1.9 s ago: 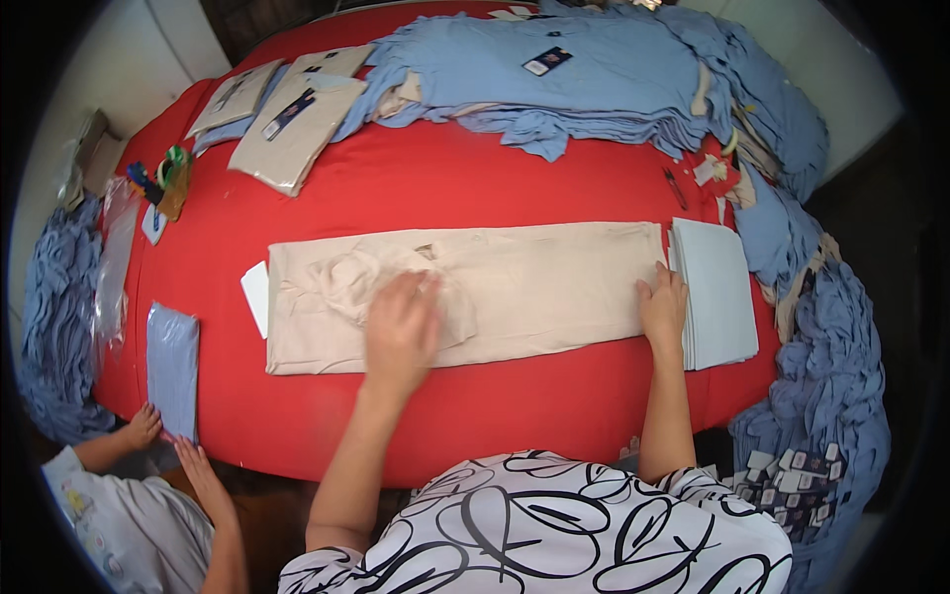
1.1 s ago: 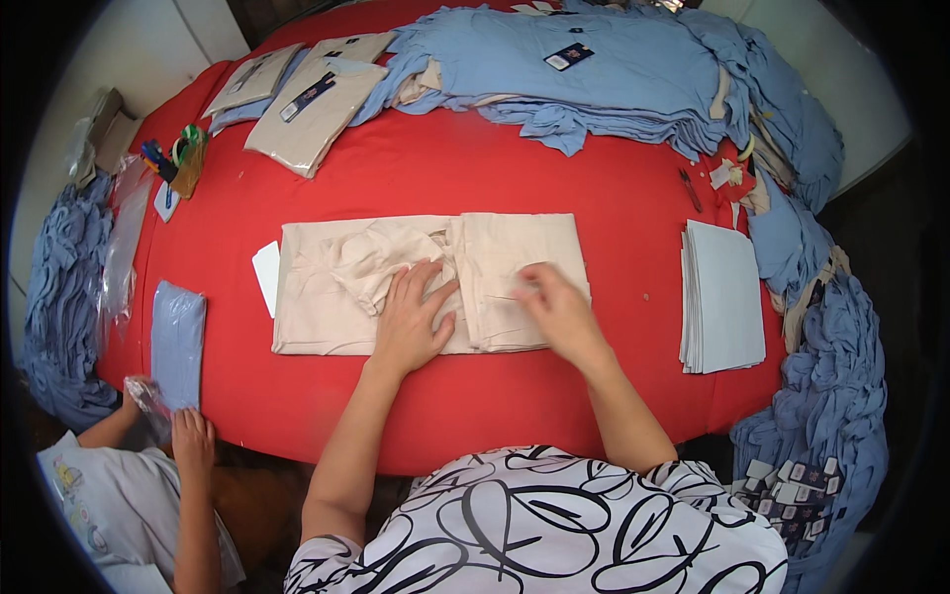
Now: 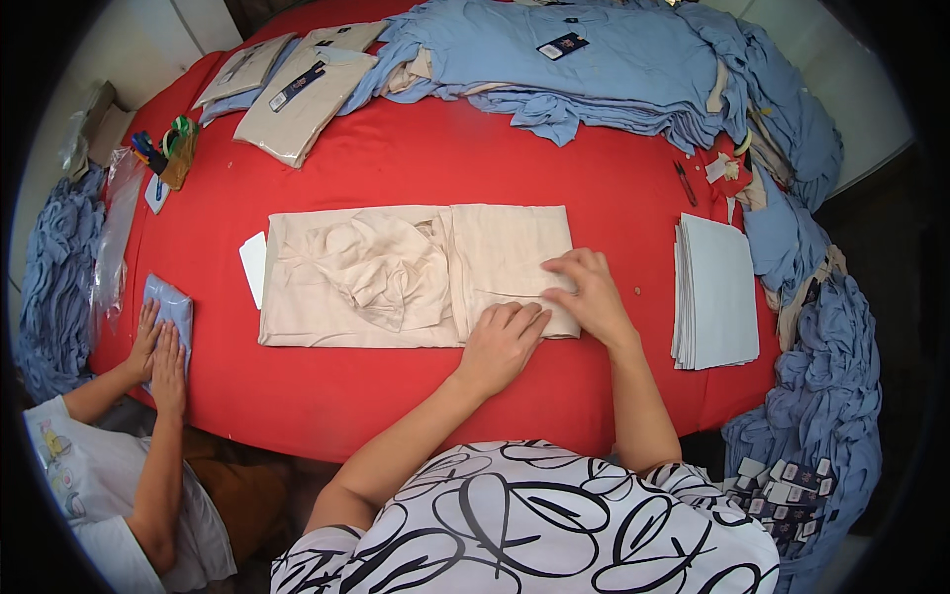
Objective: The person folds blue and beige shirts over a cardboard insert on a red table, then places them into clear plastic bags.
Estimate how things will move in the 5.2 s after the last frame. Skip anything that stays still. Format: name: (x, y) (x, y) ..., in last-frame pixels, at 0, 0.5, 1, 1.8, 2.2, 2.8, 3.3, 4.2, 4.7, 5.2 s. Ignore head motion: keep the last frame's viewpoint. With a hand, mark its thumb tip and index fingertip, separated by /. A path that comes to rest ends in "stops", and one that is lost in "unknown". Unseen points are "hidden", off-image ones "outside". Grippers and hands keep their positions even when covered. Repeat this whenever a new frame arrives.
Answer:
beige shirt: (420, 276) (420, 275) (422, 274) (403, 277) (329, 270) (359, 285) (358, 288) (380, 298) (388, 286) (393, 288)
white cardboard insert: (254, 266) (254, 266) (254, 266) (254, 266) (254, 266) (254, 266) (254, 266) (327, 341) (371, 379) (374, 382)
left hand: (537, 341)/(546, 315) (514, 332)/(526, 312) (542, 331)/(549, 319) (534, 281)/(512, 263) (265, 267)/(264, 260) (301, 316)/(295, 324) (299, 314)/(299, 323) (339, 339)/(320, 331) (349, 348)/(337, 347) (348, 350)/(343, 356)
right hand: (555, 285)/(556, 270) (550, 279)/(555, 270) (565, 254)/(563, 260) (543, 305)/(531, 277) (517, 311)/(500, 284) (437, 274)/(431, 259) (451, 269)/(444, 257) (445, 244)/(451, 196) (415, 307)/(410, 269) (466, 336)/(482, 339)

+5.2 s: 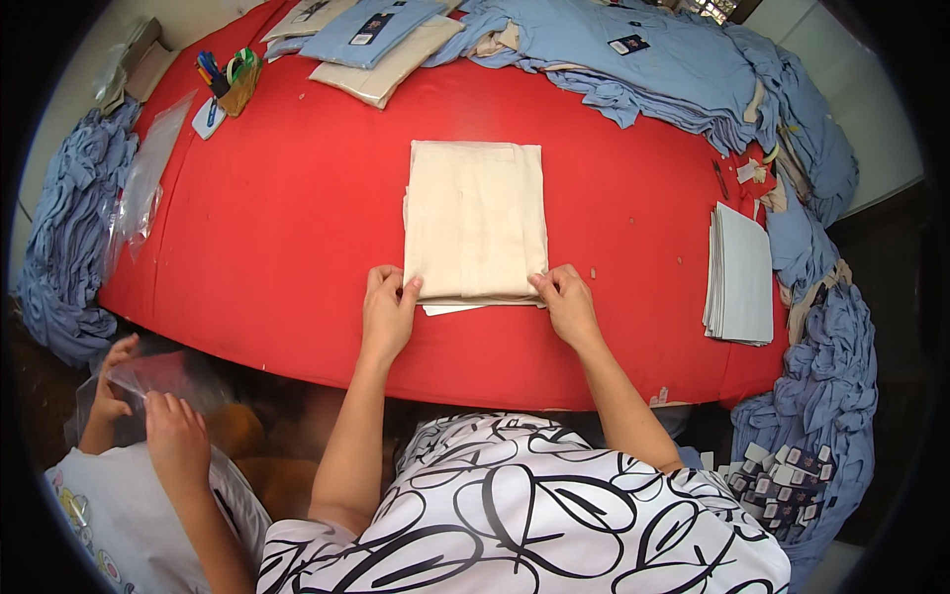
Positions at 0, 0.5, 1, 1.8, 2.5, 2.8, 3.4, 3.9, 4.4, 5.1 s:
beige shirt: (475, 223) (476, 226) (314, 263) (254, 214) (230, 293) stops
white cardboard insert: (448, 309) (452, 313) (310, 186) (266, 151) (243, 230) stops
light blue shirt: (628, 50) (628, 50) (628, 50) (628, 50) (628, 50) (629, 53) (619, 36) (509, 249) (497, 299) (576, 150)
left hand: (417, 279)/(408, 287) (422, 289)/(404, 280) (227, 198)/(232, 166) (269, 223)/(250, 211) (352, 246)/(341, 225) (410, 256)/(396, 221) (398, 252)/(384, 223) (460, 238)/(430, 188) (287, 347)/(279, 328) (504, 160)/(473, 130)
right hand: (534, 278)/(544, 285) (536, 288)/(554, 262) (445, 179)/(443, 164) (318, 163)/(319, 160) (476, 73)/(475, 74) (570, 56)/(573, 47) (564, 50)/(568, 55) (505, 153)/(497, 135) (636, 250)/(646, 254) (675, 182)/(684, 176)

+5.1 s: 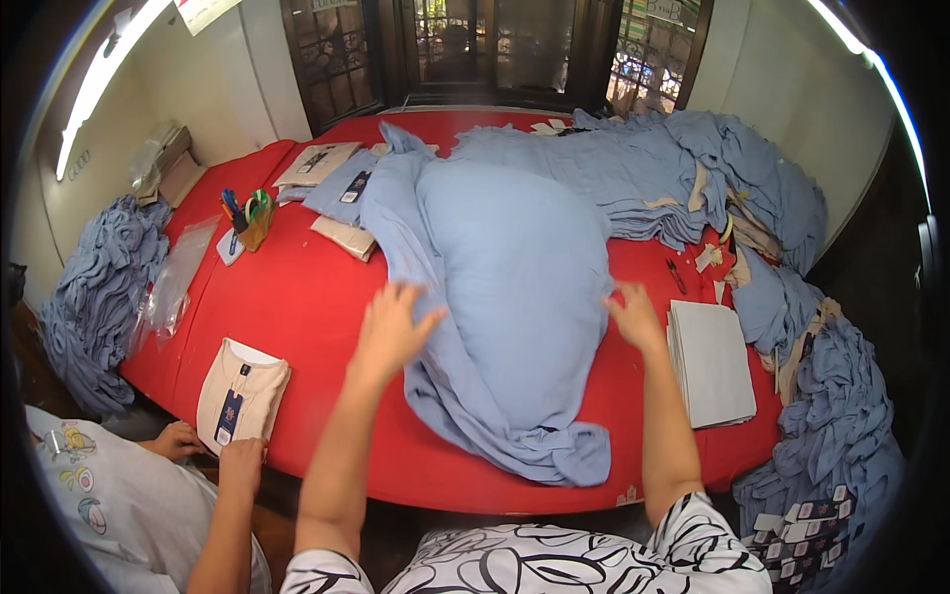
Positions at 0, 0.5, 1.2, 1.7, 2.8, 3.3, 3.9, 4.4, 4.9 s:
light blue shirt: (505, 290) (487, 311) (442, 387) (463, 401) (472, 350) (487, 379) (485, 381) (472, 378) (454, 357)
brown and white cardboard sheet: (712, 362) (712, 362) (712, 362) (712, 362) (712, 362) (712, 362) (707, 356) (709, 349) (524, 357)
left hand: (437, 310)/(415, 287) (425, 372)/(420, 374) (319, 428)/(326, 411) (344, 399)/(336, 380) (362, 345)/(343, 331) (330, 453)/(315, 439) (325, 439)/(308, 418) (321, 356)/(315, 348) (335, 313)/(326, 312)
right hand: (606, 294)/(619, 285) (573, 362)/(568, 361) (661, 422)/(659, 418) (620, 333)/(620, 331) (642, 360)/(654, 347) (657, 473)/(671, 460) (676, 413)/(691, 396) (688, 375)/(697, 360) (584, 313)/(577, 310)

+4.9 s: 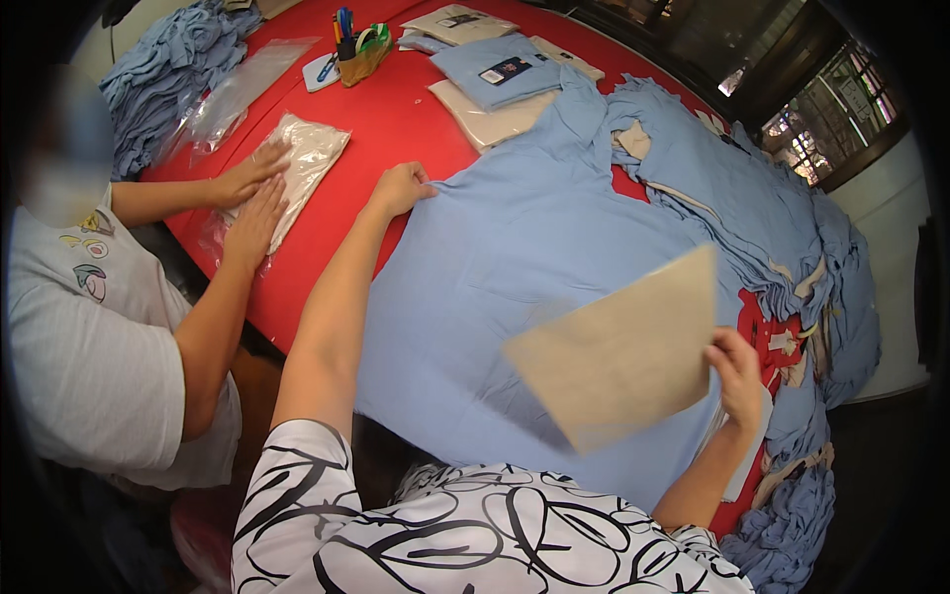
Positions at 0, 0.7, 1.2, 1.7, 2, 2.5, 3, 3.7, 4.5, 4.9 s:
light blue shirt: (542, 304) (539, 334) (545, 340) (557, 346) (558, 353) (558, 353) (547, 332) (622, 394) (586, 361) (565, 350)
brown and white cardboard sheet: (623, 353) (733, 416) (731, 411) (732, 412) (732, 413) (731, 410) (732, 420) (737, 426) stops
left hand: (433, 192)/(421, 187) (353, 332)/(339, 333) (426, 395)/(415, 353) (462, 426)/(464, 392) (459, 423)/(456, 390) (459, 423)/(462, 393) (370, 417)/(360, 397) (405, 327)/(438, 277) (509, 191)/(524, 135) (418, 323)/(400, 312)
right hand: (709, 355)/(703, 347) (759, 442)/(764, 438) (753, 439)/(756, 436) (752, 440)/(755, 439) (752, 439)/(755, 437) (751, 436)/(754, 434) (731, 419)/(735, 413) (469, 564)/(443, 549) (762, 391)/(750, 382) (668, 422)/(677, 422)

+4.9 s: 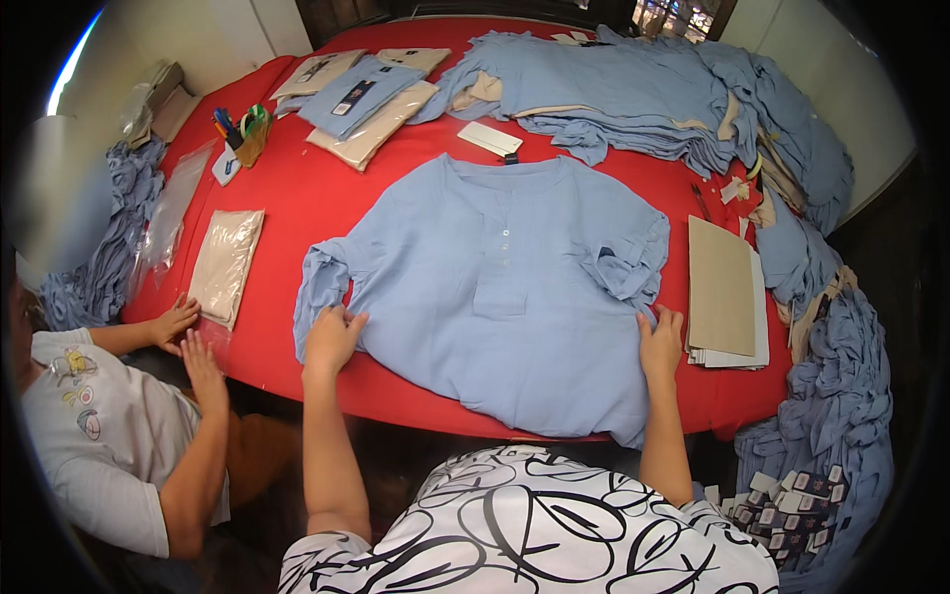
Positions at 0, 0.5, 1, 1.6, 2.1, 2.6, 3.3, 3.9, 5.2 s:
light blue shirt: (502, 290) (482, 302) (412, 267) (397, 276) (432, 263) (398, 250) hidden hidden hidden
brown and white cardboard sheet: (720, 287) (720, 287) (720, 287) (720, 287) (720, 287) (720, 287) (720, 287) (721, 288) (696, 298)
left hand: (365, 320)/(350, 319) (342, 314)/(337, 307) (111, 246)/(117, 235) (202, 308)/(195, 309) (404, 287)/(393, 256) (472, 309)/(473, 294) (546, 330)/(552, 294) (684, 313)/(671, 282) (676, 319)/(669, 275)
right hand: (645, 314)/(657, 312) (675, 307)/(684, 294) (797, 214)/(797, 192) (521, 376)/(509, 352) unknown

